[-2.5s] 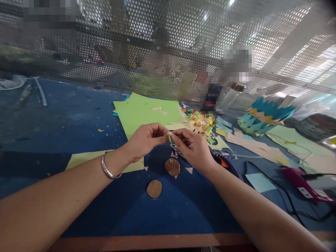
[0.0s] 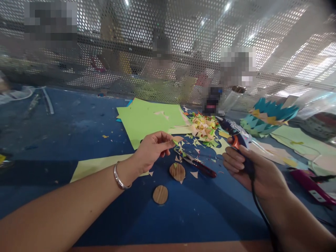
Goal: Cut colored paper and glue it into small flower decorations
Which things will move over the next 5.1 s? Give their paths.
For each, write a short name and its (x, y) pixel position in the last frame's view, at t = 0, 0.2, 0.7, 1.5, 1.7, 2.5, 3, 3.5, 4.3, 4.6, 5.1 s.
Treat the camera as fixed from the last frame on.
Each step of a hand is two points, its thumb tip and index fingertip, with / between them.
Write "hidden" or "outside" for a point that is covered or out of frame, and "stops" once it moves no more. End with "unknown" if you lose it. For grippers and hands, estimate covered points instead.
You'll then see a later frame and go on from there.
small peach and green paper flower piece: (177, 140) (176, 139) (179, 139) (182, 141) (181, 142) (181, 140) (179, 140) (179, 145) (182, 149) (186, 151) (185, 151)
blue hot glue gun: (239, 140) (237, 135) (218, 148) (215, 152) (215, 152) (216, 152) (225, 152) (227, 162) stops
left hand: (179, 143)/(172, 142) (177, 142)/(171, 142) (179, 141)/(172, 141) (181, 143)/(174, 144) (182, 143)/(175, 144) (182, 141)/(173, 142) (180, 144)/(173, 143) (181, 145)/(175, 141) (185, 152)/(177, 148) (189, 150)/(182, 150) (190, 152)/(182, 151)
right hand: (235, 145)/(235, 150) (232, 147)/(229, 148) (210, 158)/(214, 172) (209, 160)/(211, 171) (209, 160)/(215, 174) (210, 161)/(217, 175) (219, 155)/(225, 166) (225, 155)/(231, 160) (185, 153)/(187, 161) (189, 154)/(191, 161) (188, 155)/(190, 161)

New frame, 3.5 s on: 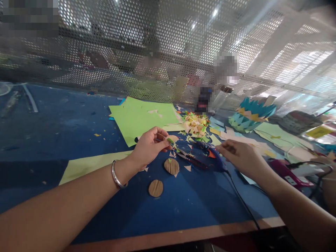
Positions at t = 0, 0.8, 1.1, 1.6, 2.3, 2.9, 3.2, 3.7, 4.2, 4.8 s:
small peach and green paper flower piece: (173, 140) (175, 145) (179, 146) (179, 146) (180, 147) (178, 146) (178, 145) (179, 147) stops
left hand: (175, 140)/(168, 136) (178, 147)/(171, 143) (182, 144)/(175, 145) (183, 146)/(175, 146) (184, 150)/(178, 146) (180, 146)/(171, 143) (179, 147)/(174, 139) (182, 146)/(179, 143) stops
right hand: (215, 148)/(220, 153) (178, 148)/(181, 155) (182, 148)/(184, 155) (181, 149)/(183, 155) (182, 150)/(184, 156) (180, 151)/(178, 153) (181, 150)/(180, 155) (181, 152)/(181, 154) (179, 152)/(179, 154) (179, 153)/(177, 152)

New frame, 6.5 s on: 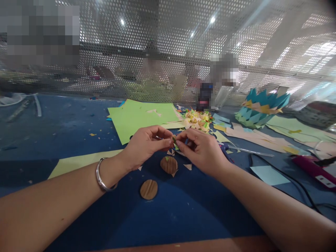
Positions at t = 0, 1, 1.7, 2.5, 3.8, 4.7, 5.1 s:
small peach and green paper flower piece: (174, 140) (174, 143) (174, 145) (167, 137) (163, 134) (164, 135) (163, 138)
blue hot glue gun: (223, 150) (223, 150) (223, 150) (223, 150) hidden (198, 123) (192, 130)
left hand: (176, 142)/(174, 137) (175, 142)/(175, 138) (177, 142)/(174, 138) (166, 134)/(164, 128) (167, 133)/(162, 131) (165, 133)/(164, 135) (166, 135)/(160, 135)
right hand: (179, 144)/(178, 144) (180, 145)/(179, 148) (179, 150)/(176, 152) (210, 137)/(221, 142) unknown

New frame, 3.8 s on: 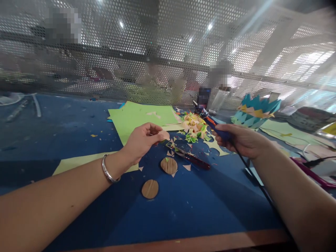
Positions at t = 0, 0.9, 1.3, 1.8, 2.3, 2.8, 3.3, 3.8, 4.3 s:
blue hot glue gun: hidden (197, 126) (192, 132) (190, 133) (190, 134) (191, 134) (193, 133) (194, 130) (194, 136)

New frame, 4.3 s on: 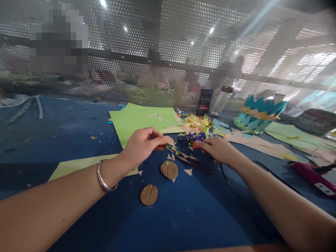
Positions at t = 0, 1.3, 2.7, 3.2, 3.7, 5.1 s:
small peach and green paper flower piece: (169, 141) (178, 150) (177, 147) (178, 149) (177, 148) (172, 170)
left hand: (168, 139)/(164, 141) (181, 152)/(175, 148) (183, 150)/(175, 151) (184, 150)/(178, 154) (185, 151)/(180, 152) (163, 191)/(160, 184)
right hand: (196, 141)/(206, 154) (182, 151)/(182, 158) (181, 151)/(181, 155) (181, 151)/(184, 157) (181, 151)/(184, 158) (178, 173)/(180, 179)

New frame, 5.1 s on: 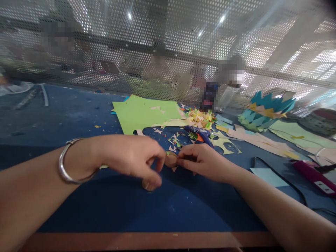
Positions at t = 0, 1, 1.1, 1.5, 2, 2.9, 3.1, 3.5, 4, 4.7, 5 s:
dark red-handled snips: hidden (181, 148) (181, 148) (184, 149) (189, 144) (190, 137) (190, 137) stops
pale yellow paper strip: (92, 151) (92, 151) (92, 151) (102, 160) (122, 156) (154, 170) (151, 167) (150, 159) (149, 161) (148, 164) (147, 166)
round wooden disc: (149, 183) (156, 165) (156, 165) (156, 165) (156, 165) hidden hidden hidden hidden hidden hidden
green triangular paper scrap: hidden hidden hidden hidden (139, 150) (164, 236) stops
left hand: (163, 177)/(161, 171) (150, 137)/(146, 137) (142, 140)/(136, 139) (129, 155)/(129, 142) (150, 135)/(149, 137) (183, 143)/(178, 140) (182, 145)/(180, 143) (176, 135)/(174, 135) (178, 137)/(175, 139) (178, 138)/(175, 141) (179, 138)/(176, 142)
right hand: (179, 162)/(179, 169) (183, 162)/(192, 169) (184, 161)/(192, 166) (191, 156)/(192, 157) (193, 149)/(196, 151) (185, 140)/(184, 137) (183, 142)/(183, 138) (186, 141)/(186, 139) (186, 142)/(187, 142) (186, 142)/(187, 145) (185, 143)/(187, 145)

